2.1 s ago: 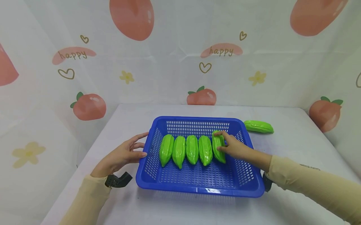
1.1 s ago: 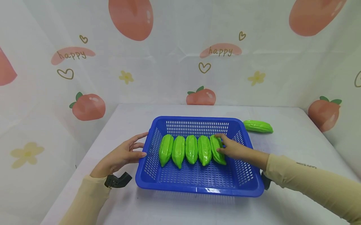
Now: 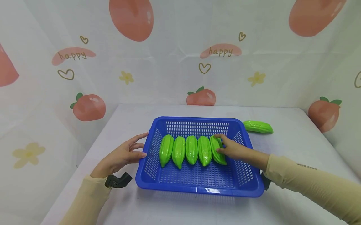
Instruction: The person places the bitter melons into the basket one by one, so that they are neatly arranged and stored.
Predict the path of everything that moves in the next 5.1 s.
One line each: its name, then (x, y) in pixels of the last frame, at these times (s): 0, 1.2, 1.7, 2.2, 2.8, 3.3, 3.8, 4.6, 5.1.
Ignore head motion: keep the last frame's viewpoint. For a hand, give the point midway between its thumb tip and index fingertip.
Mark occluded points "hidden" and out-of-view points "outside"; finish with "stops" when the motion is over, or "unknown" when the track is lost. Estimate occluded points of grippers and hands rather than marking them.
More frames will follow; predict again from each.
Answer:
green bitter melon: (258, 127) (258, 127) (258, 127) (258, 127) (258, 127) (258, 127) (257, 126) (261, 119) (263, 114)
right hand: (214, 144) (215, 132) (229, 130) (253, 116) (259, 110) (262, 115) (255, 123) (262, 118) (265, 108)

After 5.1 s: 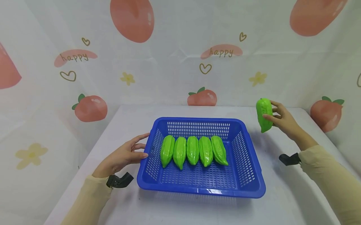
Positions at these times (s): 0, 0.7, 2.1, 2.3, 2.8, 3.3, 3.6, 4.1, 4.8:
green bitter melon: (265, 114) (264, 116) (242, 126) (240, 130) (237, 136) (235, 140) (233, 143) (232, 145) (231, 146)
right hand: (266, 108) (266, 109) (249, 117) (245, 120) (238, 126) (235, 131) (233, 133) (232, 135) (230, 136)

